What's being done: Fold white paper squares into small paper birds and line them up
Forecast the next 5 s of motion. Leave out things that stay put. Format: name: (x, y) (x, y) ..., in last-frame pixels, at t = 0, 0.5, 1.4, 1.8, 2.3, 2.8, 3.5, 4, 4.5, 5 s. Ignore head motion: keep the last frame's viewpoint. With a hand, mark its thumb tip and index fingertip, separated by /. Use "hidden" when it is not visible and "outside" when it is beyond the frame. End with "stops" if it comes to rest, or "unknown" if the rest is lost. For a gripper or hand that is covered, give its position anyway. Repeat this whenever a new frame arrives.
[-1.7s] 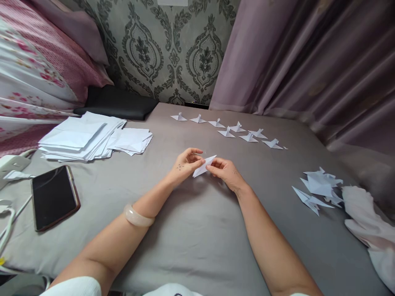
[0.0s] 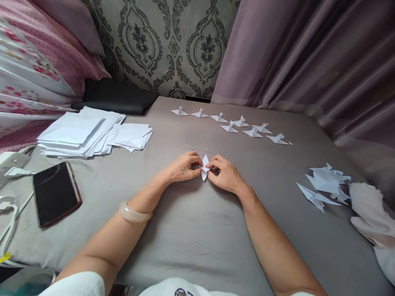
folded white paper bird: (205, 168) (205, 167) (205, 167) (205, 167) (207, 166) (208, 158) (205, 153) (206, 151) (211, 154) (211, 155)
left hand: (201, 170)/(204, 169) (202, 163)/(200, 167) (200, 164)/(204, 165) (200, 164)/(201, 162) (206, 163)/(202, 163) (211, 157)/(210, 156) (206, 152)/(205, 155) (207, 153)/(207, 154) (208, 155)/(213, 152) (208, 154)/(210, 153)
right hand: (210, 172)/(206, 170) (211, 165)/(209, 169) (210, 165)/(208, 164) (210, 165)/(207, 163) (209, 163)/(207, 160) (211, 156)/(210, 160) (211, 155)/(212, 155) (211, 156)/(211, 157) (215, 154)/(212, 154) (215, 155)/(210, 155)

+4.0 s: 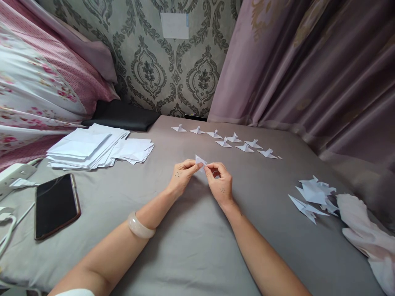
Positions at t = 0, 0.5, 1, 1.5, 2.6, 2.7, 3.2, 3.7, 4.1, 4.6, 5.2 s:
folded white paper bird: (202, 164) (207, 166) (206, 167) (204, 170) (203, 173) (203, 173) (202, 172) (204, 177) (200, 170) (202, 176) (202, 178)
left hand: (203, 165)/(203, 166) (203, 167)/(208, 164) (203, 166)/(206, 165) (205, 170)/(203, 171) (208, 172)/(207, 173) (208, 173)/(207, 174) (204, 174)/(205, 176) (209, 174)/(208, 179) (201, 165)/(202, 167) (202, 174)/(199, 167) (197, 181)/(201, 178)
right hand: (207, 168)/(206, 169) (210, 166)/(208, 166) (210, 166)/(206, 167) (205, 170)/(204, 170) (207, 167)/(206, 168) (208, 167)/(207, 168) (208, 172)/(204, 173) (207, 169)/(209, 159) (202, 168)/(203, 170) (205, 174)/(206, 174) (208, 183)/(203, 180)

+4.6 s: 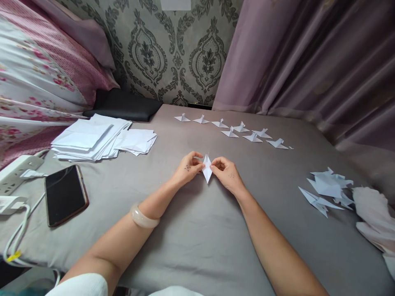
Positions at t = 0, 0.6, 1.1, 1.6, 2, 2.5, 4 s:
left hand: (207, 165)/(204, 159) (202, 173)/(206, 170) (203, 167)/(203, 169) stops
right hand: (210, 166)/(211, 166) (213, 175)/(209, 172) (212, 169)/(210, 170) (211, 167)/(213, 173) (211, 167)/(213, 172) (211, 167)/(213, 170) (217, 171)/(212, 168)

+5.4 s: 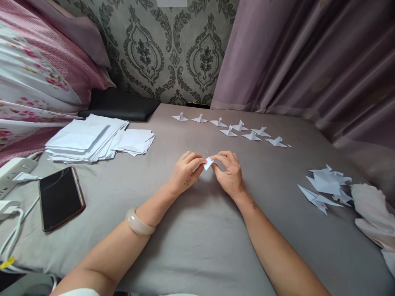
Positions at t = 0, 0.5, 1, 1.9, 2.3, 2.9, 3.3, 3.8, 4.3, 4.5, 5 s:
folded white paper bird: (208, 163) (206, 167) (205, 166) (205, 166) (205, 166) (206, 164) (206, 166) (205, 166) (203, 169) (204, 170) (204, 172)
left hand: (203, 163)/(207, 163) (199, 170)/(202, 172) (201, 168)/(201, 171) (202, 169)/(200, 171) (202, 169)/(199, 170) (198, 176)/(206, 175) (190, 177)/(204, 176) (197, 169)/(199, 166) (194, 174)/(200, 173) (198, 173)/(200, 166) (195, 177)/(201, 179)
right hand: (214, 161)/(210, 159) (212, 173)/(207, 173) (210, 169)/(209, 172) (209, 169)/(211, 173) (209, 169)/(212, 172) (213, 177)/(205, 172) (216, 179)/(209, 172) (217, 176)/(209, 172) (216, 175)/(207, 172) (216, 175)/(207, 170) (212, 176)/(210, 172)

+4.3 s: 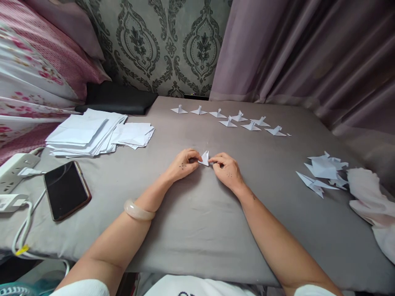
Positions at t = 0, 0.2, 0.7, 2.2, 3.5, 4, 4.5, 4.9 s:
left hand: (195, 164)/(201, 163) (199, 163)/(201, 157) (197, 167)/(202, 169) (204, 163)/(204, 158) (205, 159)/(207, 160) stops
right hand: (217, 164)/(208, 162) (217, 165)/(208, 160) (213, 166)/(211, 162) (215, 163)/(211, 159) (205, 154)/(206, 161) stops

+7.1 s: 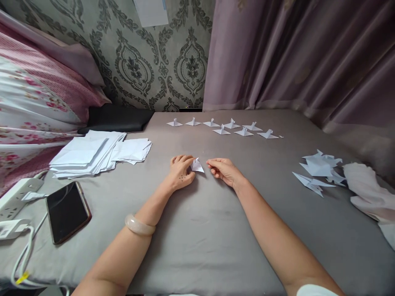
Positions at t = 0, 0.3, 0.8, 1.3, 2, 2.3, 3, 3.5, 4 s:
left hand: (190, 173)/(198, 161) (194, 174)/(194, 165) (193, 172)/(192, 168) (197, 170)/(199, 167) (198, 170)/(200, 169) (198, 169)/(200, 169) (197, 171)/(200, 172) (198, 170)/(202, 171) (201, 170)/(202, 172)
right hand: (208, 162)/(208, 164) (211, 158)/(209, 161) (202, 170)/(199, 171) (205, 170)/(203, 168) (206, 171)/(202, 170) (204, 172)/(201, 170) (201, 168)/(203, 174) (199, 169)/(204, 172) (202, 171)/(207, 171)

